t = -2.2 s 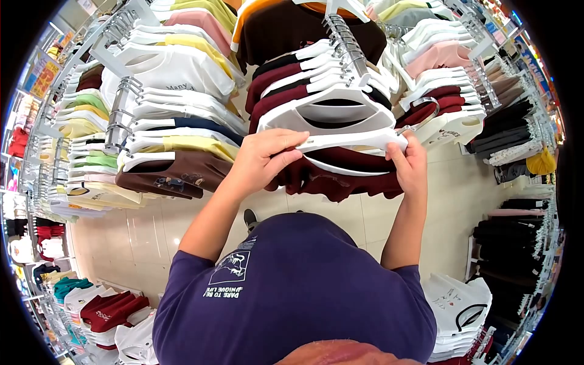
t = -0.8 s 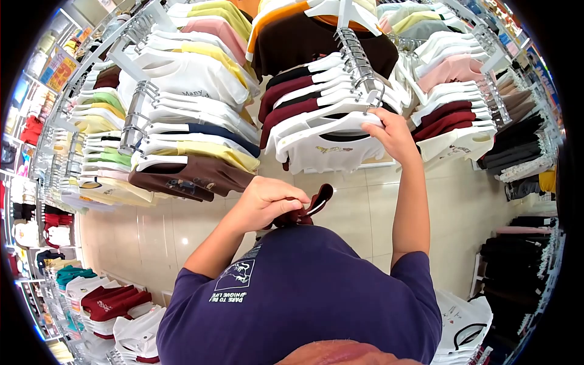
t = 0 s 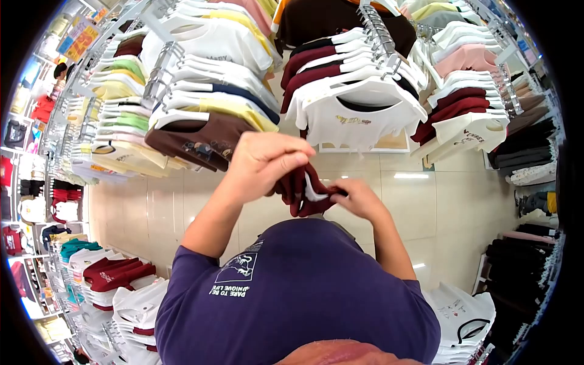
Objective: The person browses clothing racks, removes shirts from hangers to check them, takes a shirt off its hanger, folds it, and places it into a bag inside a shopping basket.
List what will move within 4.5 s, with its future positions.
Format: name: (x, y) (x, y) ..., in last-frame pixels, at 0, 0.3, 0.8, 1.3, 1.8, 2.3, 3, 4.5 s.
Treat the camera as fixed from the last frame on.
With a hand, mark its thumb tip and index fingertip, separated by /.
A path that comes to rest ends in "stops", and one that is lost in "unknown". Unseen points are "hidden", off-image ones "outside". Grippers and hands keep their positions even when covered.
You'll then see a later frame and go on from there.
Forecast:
maroon T-shirt: (304, 190) (292, 193) (319, 221) (341, 237) (350, 250) (345, 246) (329, 264) (410, 270)
left hand: (304, 154)/(306, 151) (230, 137)/(238, 129) (223, 161)/(224, 139) (267, 169)/(274, 168) (337, 221)/(368, 198) (359, 200)/(352, 176) (385, 258)/(397, 231) (430, 260)/(441, 243)
right hand: (334, 202)/(330, 182) (383, 162)/(382, 158) (441, 159)/(435, 162) (451, 170)/(433, 169) (392, 194)/(367, 190) (363, 227)/(352, 174) (396, 190)/(387, 166) (452, 283)/(434, 245)

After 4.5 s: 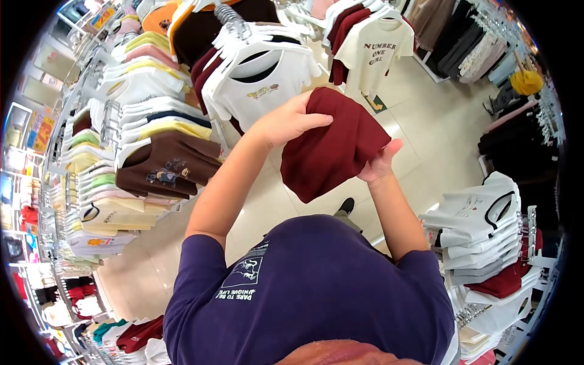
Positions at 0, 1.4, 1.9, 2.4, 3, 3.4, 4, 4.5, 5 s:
maroon T-shirt: (333, 146) (449, 74) (445, 48) (457, 39) (434, 26) (414, 8) outside outside outside
left hand: (333, 118)/(341, 105) (448, 59)/(449, 62) (437, 40)/(437, 43) (454, 37)/(453, 37) (430, 17)/(424, 16) outside/(404, 0) outside outside outside
right hand: (396, 136)/(346, 116) (446, 76)/(431, 72) (470, 47)/(451, 38) (467, 33)/(459, 31) (428, 13)/(426, 12) outside/(403, 0) outside outside outside

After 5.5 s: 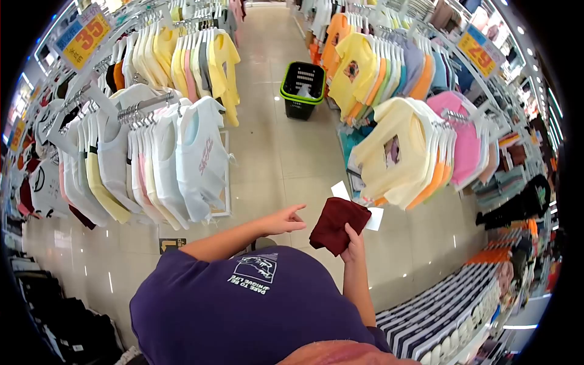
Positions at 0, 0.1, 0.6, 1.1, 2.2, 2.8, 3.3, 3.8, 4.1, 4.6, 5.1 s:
maroon T-shirt: (338, 224) (339, 207) (334, 146) (336, 102) (322, 71) (322, 78) (321, 75) (317, 65) (313, 72) hidden hidden
white plastic bag: (304, 91) (304, 91) (304, 91) (304, 91) (304, 91) (304, 91) (307, 82) (305, 69) (305, 66) (307, 72) (304, 89)
left hand: (304, 225)/(304, 206) (297, 214)/(296, 198) (283, 144)/(280, 136) (303, 100)/(299, 98) (303, 83)/(299, 85) (308, 98)/(302, 102) (306, 80)/(307, 78) (305, 65)/(309, 61) (308, 64)/(313, 60) (311, 62)/(316, 58) (298, 86)/(301, 87)
right hand: (347, 224)/(347, 211) (347, 206)/(346, 196) (340, 140)/(340, 137) (339, 98)/(338, 98) (323, 69)/(324, 73) (323, 76)/(324, 80) (323, 73)/(324, 77) (319, 62)/(318, 65) (313, 69)/(314, 72) (310, 73)/(309, 76) (316, 95)/(318, 100)

